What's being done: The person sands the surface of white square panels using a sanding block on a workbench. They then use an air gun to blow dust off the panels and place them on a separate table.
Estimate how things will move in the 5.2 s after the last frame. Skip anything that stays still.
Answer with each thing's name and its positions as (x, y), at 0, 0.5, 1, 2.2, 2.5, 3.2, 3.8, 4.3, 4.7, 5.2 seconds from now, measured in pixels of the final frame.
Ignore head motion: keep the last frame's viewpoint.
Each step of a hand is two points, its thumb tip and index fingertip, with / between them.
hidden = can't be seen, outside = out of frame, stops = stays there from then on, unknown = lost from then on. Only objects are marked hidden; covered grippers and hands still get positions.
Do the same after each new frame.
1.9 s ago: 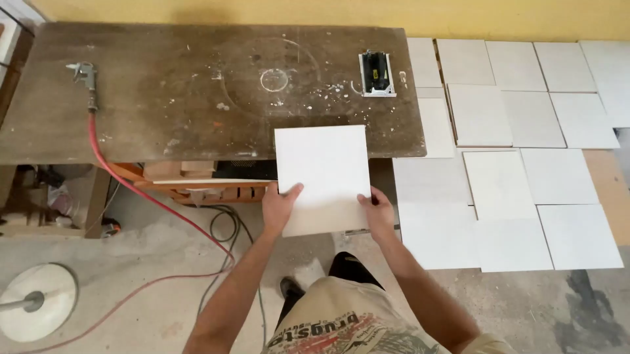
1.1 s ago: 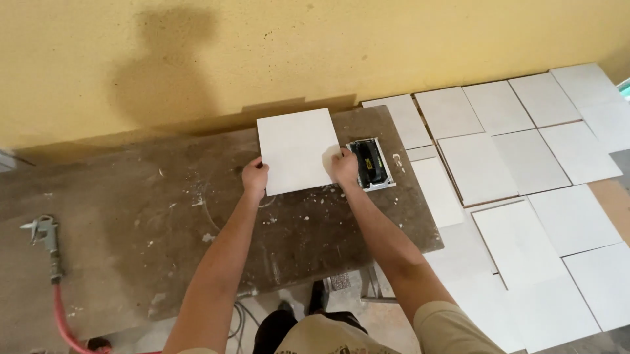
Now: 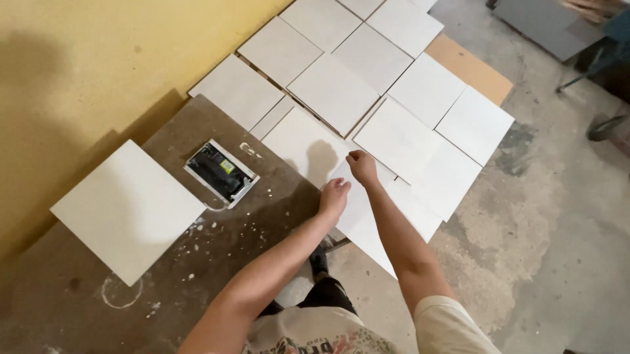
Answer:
white square panel: (305, 146) (295, 146) (306, 128) (77, 279) (72, 285) (62, 286) stops
white square panel: (399, 140) (399, 140) (399, 140) (399, 140) (399, 140) (399, 140) (390, 133) (408, 119) (269, 163) outside
left hand: (352, 182)/(343, 180) (293, 169)/(281, 184) (311, 151)/(304, 169) (59, 305)/(46, 313) (62, 309)/(35, 318) (367, 206)/(361, 197) (395, 158)/(380, 165) (405, 146)/(392, 148) (237, 206)/(239, 209) outside
right hand: (346, 157)/(349, 153) (330, 147)/(337, 138) (333, 123)/(346, 121) (96, 288)/(119, 254) (89, 300)/(106, 260) (390, 148)/(397, 143) (420, 126)/(425, 125) (445, 109)/(449, 112) (314, 166)/(314, 149) outside

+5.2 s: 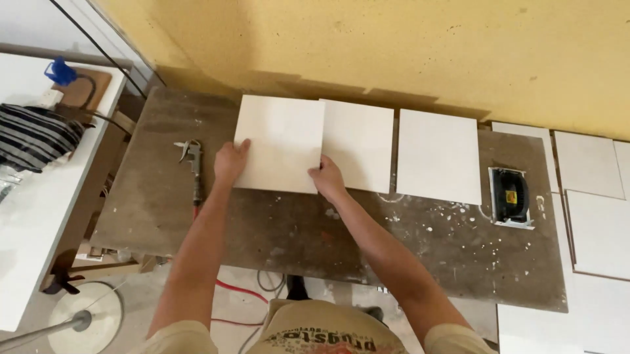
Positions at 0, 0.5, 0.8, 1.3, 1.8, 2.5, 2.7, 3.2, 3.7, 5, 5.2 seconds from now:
white square panel: (280, 144) (271, 138) (255, 129) stops
white square panel: (600, 234) (600, 234) (600, 234) (600, 234) (603, 231) outside outside (404, 259) (378, 254) stops
black-handled sanding block: (511, 197) (511, 197) (511, 197) (511, 197) (511, 197) (511, 197) (511, 197) (511, 197) (511, 197) (406, 267) (395, 222)
left hand: (249, 141)/(237, 153) (254, 136)/(220, 134) (349, 165)/(337, 155) (612, 287)/(589, 277) (608, 255)/(570, 239) outside/(613, 242) outside/(621, 252) (378, 265)/(357, 261) (337, 279)/(322, 287) (342, 258)/(347, 212) (341, 258)/(347, 211)
right hand: (307, 169)/(315, 155) (290, 152)/(307, 149) (409, 178)/(407, 175) (613, 267)/(610, 269) (618, 258)/outside outside outside (440, 285)/(441, 295) (416, 278)/(430, 293) (406, 268)/(428, 265) (394, 218)/(416, 215)

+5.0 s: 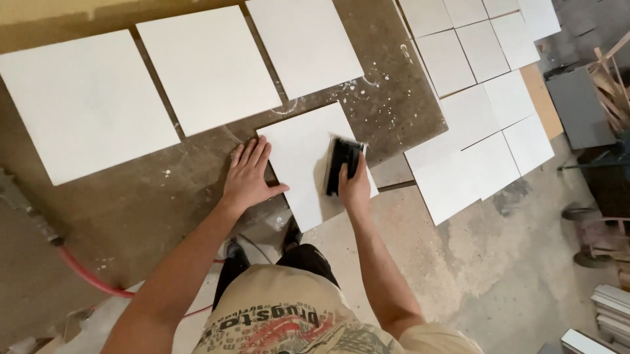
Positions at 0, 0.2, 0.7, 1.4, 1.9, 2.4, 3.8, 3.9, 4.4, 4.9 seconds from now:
black-handled sanding block: (345, 165) (316, 131) (302, 147) (350, 146) (321, 174) (330, 188) (349, 185) (361, 170) (330, 124) (315, 156)
right hand: (346, 166)/(361, 153) (314, 128)/(331, 115) (300, 146)/(313, 131) (351, 142)/(363, 131) (322, 174)/(335, 161) (331, 190)/(341, 175) (352, 186)/(361, 171) (363, 169)/(372, 155) (332, 123)/(342, 108) (317, 157)/(328, 143)

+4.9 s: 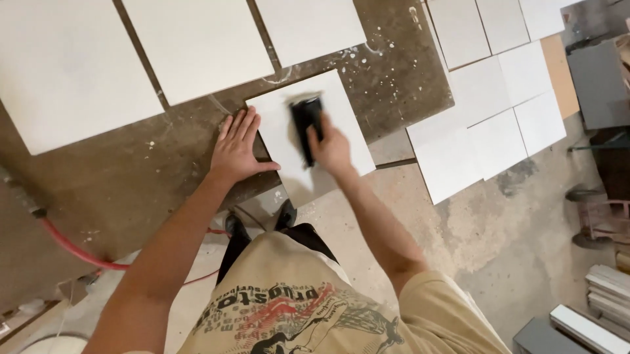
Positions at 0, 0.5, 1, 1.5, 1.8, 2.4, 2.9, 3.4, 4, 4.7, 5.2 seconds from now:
white square panel: (311, 136) (311, 136) (309, 142) (324, 148) (310, 147) stops
black-handled sanding block: (308, 129) (416, 99) (413, 101) (413, 101) (413, 101) (412, 98) (347, 125) (324, 103) (329, 143) (317, 136) (336, 184)
left hand: (281, 170)/(258, 117) (281, 158)/(260, 114) (313, 102)/(293, 74) (301, 191)/(317, 207) (300, 196)/(319, 203) (276, 176)/(270, 121) stops
right hand: (311, 130)/(322, 115) (419, 92)/(433, 86) (344, 184)/(349, 174) (305, 102)/(312, 86) (282, 110)/(285, 89) (414, 97)/(429, 88) (346, 124)/(364, 111) (320, 103)/(336, 88) (329, 143)/(343, 128) (318, 136)/(331, 122) (336, 186)/(351, 172)

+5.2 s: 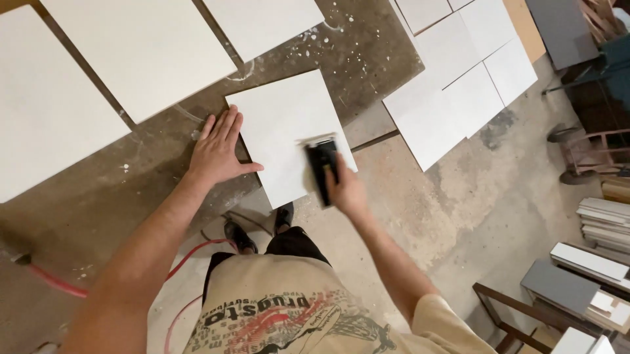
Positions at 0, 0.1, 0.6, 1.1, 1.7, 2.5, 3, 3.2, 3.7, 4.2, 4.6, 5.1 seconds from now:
white square panel: (291, 137) (289, 137) (292, 136) (291, 137) (296, 138) (281, 136) (288, 136) (291, 137) (290, 137) (27, 183) outside outside
black-handled sanding block: (324, 169) (343, 147) (302, 150) (283, 140) (330, 108) (318, 147) (365, 87) (366, 93) stops
left hand: (265, 171)/(241, 116) (265, 171)/(242, 117) (267, 170)/(241, 115) (263, 171)/(240, 115) (264, 167)/(231, 116) (283, 206)/(250, 159) (271, 200)/(269, 205) (270, 203)/(264, 201) (17, 246)/outside outside outside outside
right hand: (324, 171)/(336, 154) (346, 147)/(356, 131) (303, 153)/(312, 132) (284, 140)/(291, 119) (331, 107)/(341, 91) (320, 150)/(328, 128) (367, 87)/(386, 67) (355, 140)/(353, 142) (345, 143)/(335, 148) (129, 188)/(122, 181) outside outside/(3, 214)

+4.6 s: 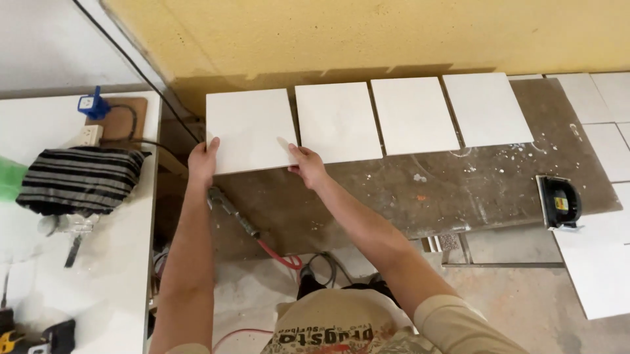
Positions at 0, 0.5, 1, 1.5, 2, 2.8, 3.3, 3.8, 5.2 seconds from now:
white square panel: (487, 109) (487, 109) (487, 109) (492, 106) (481, 110) (530, 182) (529, 185) (526, 183) (535, 180)
white square panel: (251, 130) (240, 139) (244, 151) (244, 151) (244, 151) hidden hidden hidden hidden
black-handled sanding block: (559, 203) (559, 203) (559, 203) (574, 130) (555, 116) (593, 210) (570, 180) (565, 163) (525, 203)
left hand: (221, 137)/(212, 144) (213, 147)/(205, 158) (447, 163)/(436, 153) (499, 128)/(480, 124) (487, 120)/(464, 117) (519, 194)/(517, 168) (514, 203)/(510, 162) (511, 202)/(512, 160) (517, 199)/(513, 160)
right hand: (291, 144)/(295, 149) (312, 165)/(312, 167) (511, 176)/(517, 175) (578, 131)/(568, 135) (560, 119)/(557, 121) (612, 210)/(601, 220) (575, 179)/(596, 169) (571, 161)/(589, 152) (528, 209)/(547, 191)

